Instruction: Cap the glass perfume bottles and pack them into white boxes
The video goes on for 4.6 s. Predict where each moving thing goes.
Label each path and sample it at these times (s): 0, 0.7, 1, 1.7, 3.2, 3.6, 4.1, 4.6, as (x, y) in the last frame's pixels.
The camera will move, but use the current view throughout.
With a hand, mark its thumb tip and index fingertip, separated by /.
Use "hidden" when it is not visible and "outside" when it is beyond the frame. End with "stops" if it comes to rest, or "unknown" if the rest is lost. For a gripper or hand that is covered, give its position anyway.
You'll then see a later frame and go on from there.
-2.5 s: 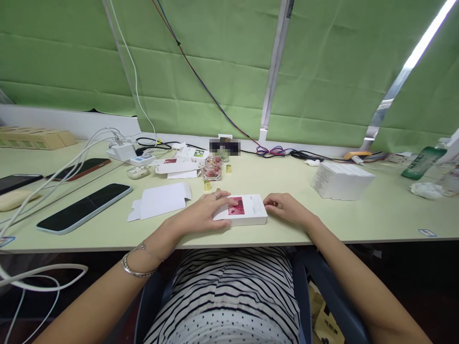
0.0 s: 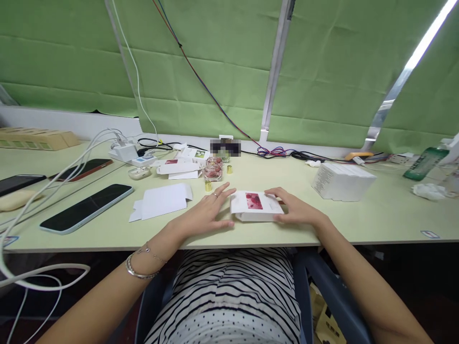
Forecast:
white perfume carton with red picture: (256, 205) (316, 187) (315, 186) (323, 181) stops
right hand: (274, 219)/(265, 193) (312, 197)/(309, 190) (316, 179)/(339, 166) (322, 180)/(344, 169) (323, 171)/(346, 153) (273, 200)/(271, 189) (267, 207)/(265, 203) (268, 207)/(264, 203)

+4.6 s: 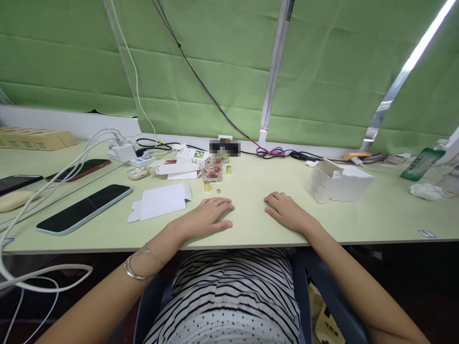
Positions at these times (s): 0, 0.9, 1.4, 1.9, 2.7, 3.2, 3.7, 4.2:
plain white inner box: (162, 201) (167, 204) (242, 213) (241, 214) (242, 213) (243, 211) (244, 190) (237, 195)
left hand: (232, 223)/(236, 209) (165, 218)/(167, 193) (234, 227)/(236, 195) (217, 222)/(230, 201) (220, 219)/(232, 203) (222, 218)/(233, 203) (234, 214)/(232, 183) (253, 225)/(247, 198)
right hand: (267, 207)/(264, 203) (267, 207)/(264, 203) (261, 219)/(254, 200) (261, 227)/(255, 205) (259, 230)/(255, 205) (258, 229)/(257, 206) (257, 218)/(263, 193) (260, 219)/(265, 185)

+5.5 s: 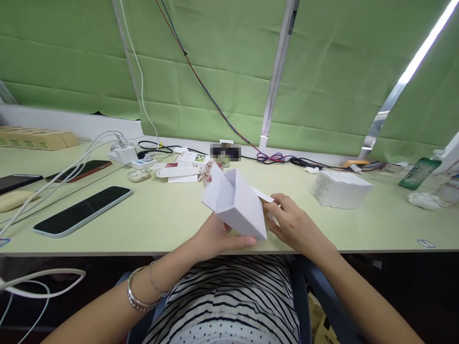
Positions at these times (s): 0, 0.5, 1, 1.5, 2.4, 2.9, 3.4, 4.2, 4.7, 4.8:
white perfume carton with red picture: (263, 200) (252, 203) (256, 216) (258, 218) (260, 219) (259, 220) (246, 229) (240, 229) stops
plain white inner box: (239, 204) (232, 196) (238, 195) (237, 193) (237, 191) (236, 193) (251, 182) (237, 186) stops
left hand: (256, 239)/(255, 213) (251, 218)/(237, 196) (254, 220)/(234, 195) (255, 216)/(233, 191) (255, 217)/(239, 192) (258, 220)/(236, 192) (244, 203)/(227, 190) (222, 183)/(228, 168) (229, 157)/(231, 159) (231, 155)/(233, 163)
right hand: (273, 216)/(264, 210) (261, 225)/(255, 223) (259, 225)/(253, 217) (260, 223)/(253, 214) (259, 225)/(253, 214) (257, 224)/(252, 214) (258, 225)/(266, 208) (257, 229)/(262, 204) (258, 226)/(260, 210) (258, 226)/(260, 211)

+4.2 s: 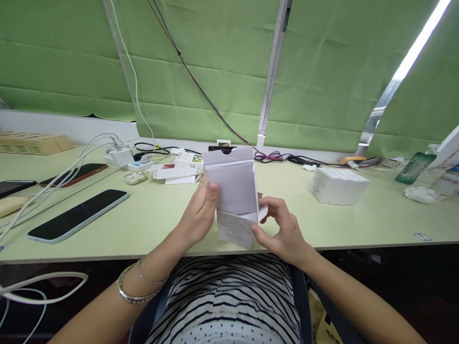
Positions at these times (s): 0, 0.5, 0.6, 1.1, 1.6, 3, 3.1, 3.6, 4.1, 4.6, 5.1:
white perfume carton with red picture: (237, 229) (236, 228) (236, 228) (240, 225) (239, 222) (269, 193) (290, 189) (315, 187) (314, 187) (314, 186) (320, 186)
plain white inner box: (233, 186) (235, 187) (235, 187) (239, 186) (245, 198) (271, 176) (292, 175) (321, 173) stops
left hand: (217, 184)/(224, 169) (223, 158)/(226, 160) (225, 156)/(228, 164) (235, 154)/(223, 171) (246, 178)/(240, 190) (229, 211)/(231, 188) (226, 217)/(229, 195) (226, 229)/(229, 217) (226, 228)/(230, 221) (213, 190)/(212, 181) (213, 178)/(210, 173)
right hand: (255, 228)/(258, 204) (255, 226)/(257, 210) (255, 226)/(257, 211) (257, 223)/(259, 202) (256, 224)/(261, 200) (279, 198)/(284, 186) (294, 190)/(300, 179) (319, 187)/(329, 177) (317, 188)/(331, 174) (318, 179)/(330, 165) (306, 184)/(311, 171)

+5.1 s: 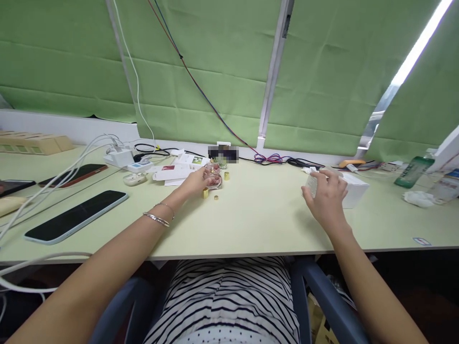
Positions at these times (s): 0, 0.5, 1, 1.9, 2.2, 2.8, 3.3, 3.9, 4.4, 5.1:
pink glass perfume bottle: (212, 179) (224, 198) (227, 206) (239, 212) stops
gold bottle cap: (206, 194) (212, 211) (217, 224) hidden hidden hidden hidden hidden hidden (224, 221)
small gold spray nozzle: (216, 197) hidden hidden (241, 199) stops
left hand: (212, 180)/(210, 175) (221, 196)/(221, 190) (225, 208)/(227, 197) (236, 212)/(240, 202) (236, 211)/(239, 201) (236, 212)/(239, 200) (236, 212)/(239, 200) (236, 212)/(240, 201) (237, 212)/(239, 201) (230, 225)/(231, 213)
right hand: (305, 187)/(310, 174) (296, 191)/(298, 180) (230, 232)/(221, 223) (243, 196)/(237, 196) (244, 198)/(240, 196) (246, 198)/(240, 199) (247, 199)/(242, 200) (248, 199)/(242, 200) (246, 199)/(242, 200) (243, 213)/(240, 196)

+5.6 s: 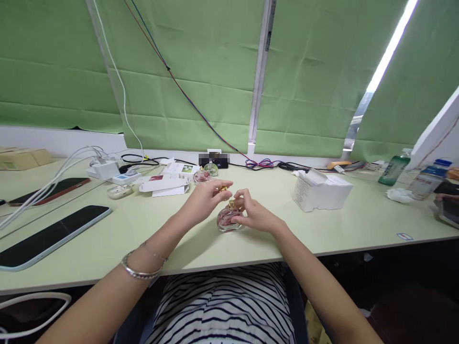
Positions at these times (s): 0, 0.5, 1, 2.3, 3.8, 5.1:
white perfume carton with red picture: (308, 192) (308, 192) (308, 192) (265, 201) (258, 202) (255, 201)
plain white inner box: (313, 178) (313, 178) (313, 178) (267, 184) (268, 182) (259, 181)
pink glass perfume bottle: (229, 220) (229, 218) (230, 217) (252, 196) (260, 185) hidden
gold bottle cap: (224, 189) (229, 199) (230, 200) (239, 173) (260, 178) hidden
left hand: (230, 193)/(232, 187) (236, 203)/(234, 193) (236, 205)/(233, 200) (257, 195)/(248, 173) (264, 182)/(267, 174) (256, 186)/(257, 190)
right hand: (232, 221)/(234, 202) (232, 220)/(226, 195) (246, 211)/(237, 189) (277, 199)/(276, 199) (269, 198)/(269, 178) (265, 197)/(270, 185)

